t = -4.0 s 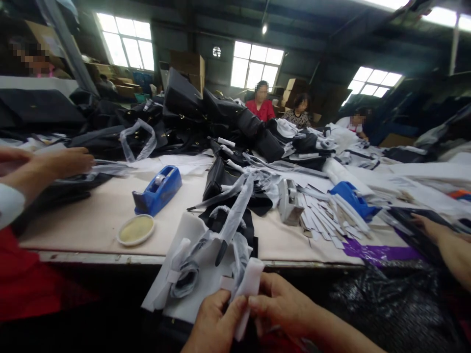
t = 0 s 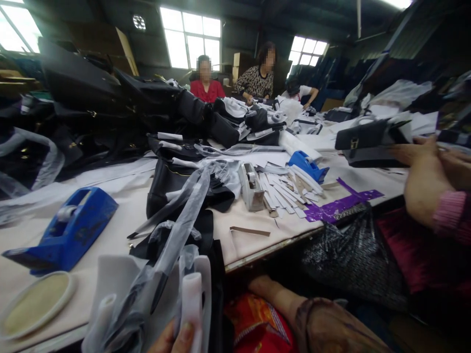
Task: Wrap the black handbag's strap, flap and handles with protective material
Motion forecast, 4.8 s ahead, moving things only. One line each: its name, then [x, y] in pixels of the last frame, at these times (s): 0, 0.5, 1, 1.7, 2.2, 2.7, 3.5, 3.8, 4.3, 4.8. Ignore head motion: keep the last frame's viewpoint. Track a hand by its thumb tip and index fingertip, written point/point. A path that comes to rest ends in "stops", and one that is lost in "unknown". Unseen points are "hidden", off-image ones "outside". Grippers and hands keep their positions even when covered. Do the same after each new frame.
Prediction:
black handbag with white protective wrapping: hidden hidden [132, 342] outside outside outside outside outside outside outside
white foam-wrapped strap end: hidden hidden [181, 336] [186, 345] [185, 346] outside outside [184, 350] outside outside
small white paper strip: [249, 231] [239, 230] [225, 265] [212, 338] [201, 337] hidden hidden hidden hidden hidden
right hand: [238, 276]/[235, 278] [239, 258]/[244, 238] [234, 276]/[232, 287] [222, 343]/[225, 344] outside outside [202, 331]/[204, 338] [193, 348]/[196, 347] outside outside

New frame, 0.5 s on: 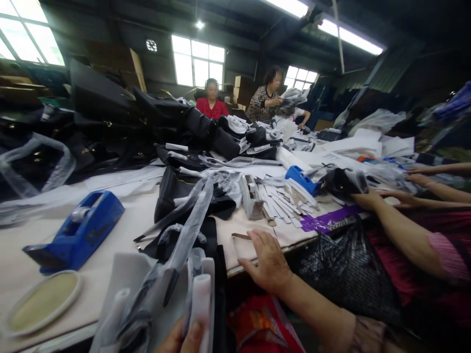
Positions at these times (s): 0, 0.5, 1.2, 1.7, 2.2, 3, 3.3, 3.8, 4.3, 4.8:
black handbag with white protective wrapping: hidden [149, 331] [152, 340] [155, 342] outside [144, 346] [149, 341] outside stops
white foam-wrapped strap end: hidden [193, 329] [198, 336] [198, 336] [201, 350] [199, 341] [198, 338] [195, 347] [194, 343] outside
small white paper strip: [242, 236] [231, 268] [221, 333] [212, 328] hidden hidden hidden hidden hidden [182, 329]
right hand: [244, 262]/[248, 243] [241, 276]/[238, 288] [231, 334]/[233, 337] [212, 352]/outside outside [212, 325]/[216, 329] [206, 337]/[207, 339] [207, 351]/outside outside outside

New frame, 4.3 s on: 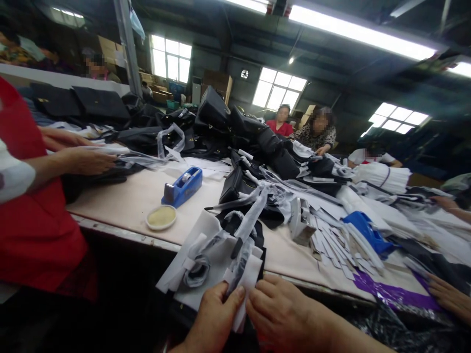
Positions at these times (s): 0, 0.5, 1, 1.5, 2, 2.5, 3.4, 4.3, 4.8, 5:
white foam-wrapped strap end: [247, 286] [239, 297] [235, 297] [235, 299] hidden hidden hidden hidden hidden hidden
small white paper strip: hidden [231, 278] [235, 291] [234, 294] hidden hidden [237, 303] hidden hidden hidden
right hand: [253, 320]/[252, 316] [243, 307]/[244, 303] [238, 303]/[239, 311] [243, 297]/[235, 298] [242, 311]/[247, 308] [242, 311]/[245, 307] [245, 325]/[239, 309] [317, 216]/[313, 216] [313, 219]/[311, 223] [310, 228]/[308, 233]

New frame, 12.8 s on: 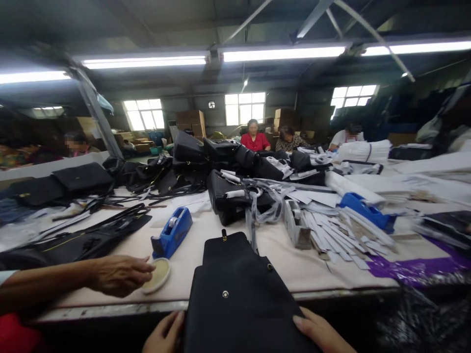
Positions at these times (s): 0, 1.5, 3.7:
black handbag with white protective wrapping: [239, 299] [238, 263] [240, 281]
left hand: [184, 309]/[182, 314] [248, 241]/[240, 253] [267, 275]/[261, 264]
right hand: [296, 316]/[277, 312] [266, 290]/[260, 269] [274, 318]/[272, 317]

